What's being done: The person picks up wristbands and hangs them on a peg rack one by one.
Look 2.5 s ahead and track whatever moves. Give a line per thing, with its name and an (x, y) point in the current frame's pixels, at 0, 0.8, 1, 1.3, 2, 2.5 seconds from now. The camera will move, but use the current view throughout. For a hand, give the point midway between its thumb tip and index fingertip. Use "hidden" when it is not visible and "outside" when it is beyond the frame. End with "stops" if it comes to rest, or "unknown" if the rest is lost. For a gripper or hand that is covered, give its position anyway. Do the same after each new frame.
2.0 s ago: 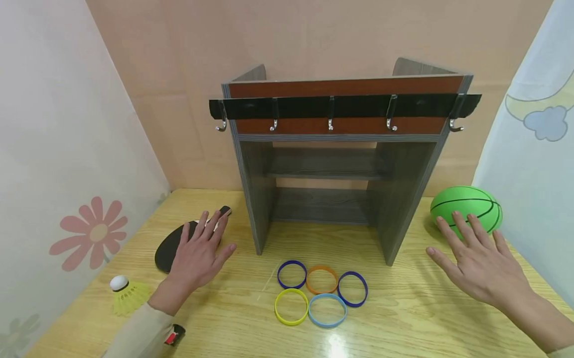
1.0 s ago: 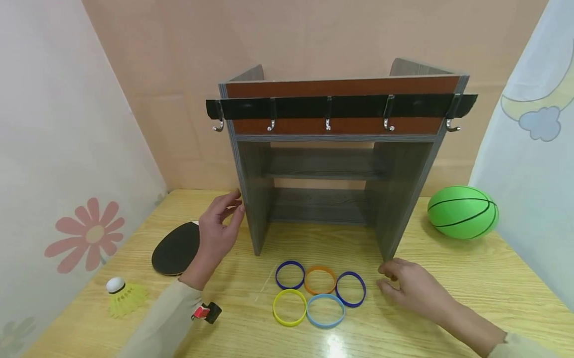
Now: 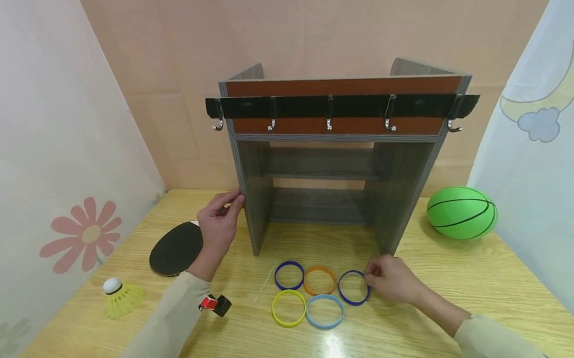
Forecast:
dark blue wristband: (353, 287) (356, 246) (351, 219) (333, 199) (264, 160) (229, 140)
right hand: (372, 283) (382, 247) (378, 228) (361, 206) (290, 171) (255, 154)

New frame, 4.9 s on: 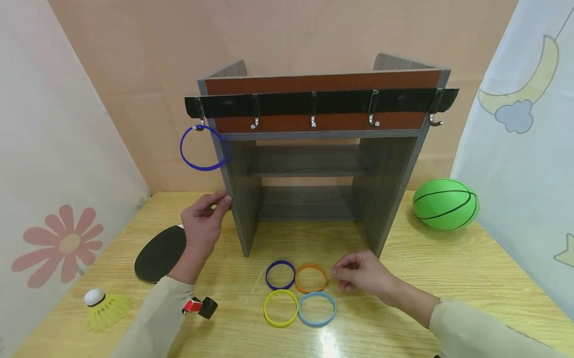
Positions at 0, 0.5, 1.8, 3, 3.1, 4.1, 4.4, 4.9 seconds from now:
orange wristband: (311, 278) (311, 278) (311, 279) (316, 276) (317, 276) (323, 259) (323, 243) (309, 215)
right hand: (338, 278) (334, 275) (329, 282) (333, 274) (334, 274) (345, 261) (346, 247) (338, 221)

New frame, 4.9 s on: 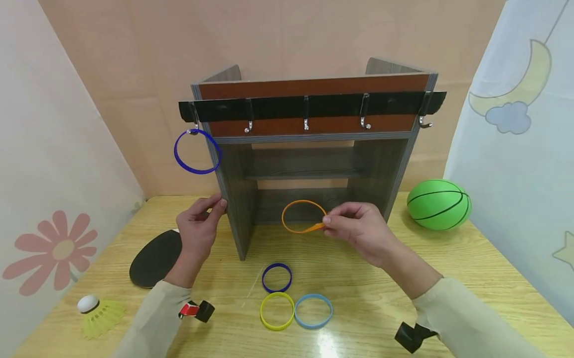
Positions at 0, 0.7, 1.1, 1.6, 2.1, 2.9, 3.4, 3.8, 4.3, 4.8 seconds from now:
orange wristband: (304, 217) (278, 171) (260, 148) (261, 146) (261, 149) (250, 151) stops
right hand: (332, 222) (307, 183) (292, 161) (289, 157) (286, 163) (315, 207) (321, 256) (325, 292) (326, 303) (326, 306)

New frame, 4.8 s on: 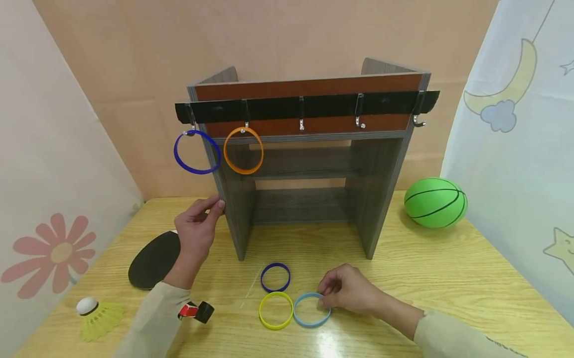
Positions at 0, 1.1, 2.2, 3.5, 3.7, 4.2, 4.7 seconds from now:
light blue wristband: (312, 310) (316, 311) (339, 318) (334, 214) (331, 200) (314, 152) (309, 140)
right hand: (324, 304) (330, 303) (356, 311) (365, 213) (364, 196) (349, 152) (341, 145)

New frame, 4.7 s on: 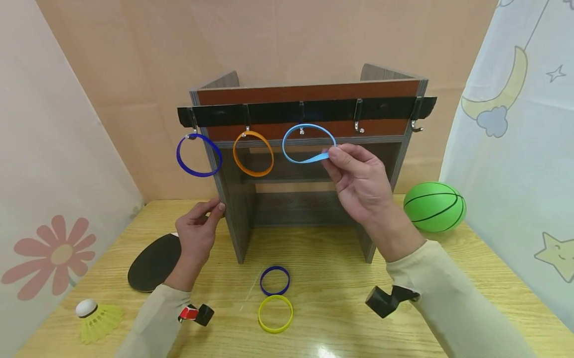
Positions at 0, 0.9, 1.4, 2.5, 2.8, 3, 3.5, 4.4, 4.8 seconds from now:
light blue wristband: (309, 143) (304, 151) stops
right hand: (341, 149) (332, 155) (336, 175) (301, 283) (297, 307) (296, 310) (292, 313) (294, 314) (297, 316)

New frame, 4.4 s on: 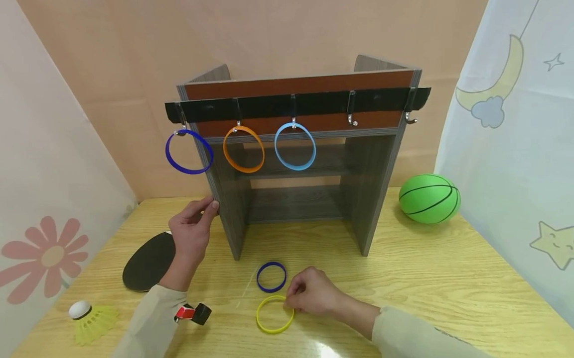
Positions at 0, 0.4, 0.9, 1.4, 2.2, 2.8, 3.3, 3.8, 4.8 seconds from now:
yellow wristband: (274, 314) (279, 318) (289, 308) (302, 292) (327, 219) (351, 177) (364, 153) (361, 145) (351, 147)
right hand: (290, 309) (293, 311) (311, 306) (330, 294) (356, 238) (373, 202) (380, 180) (378, 171) (369, 168)

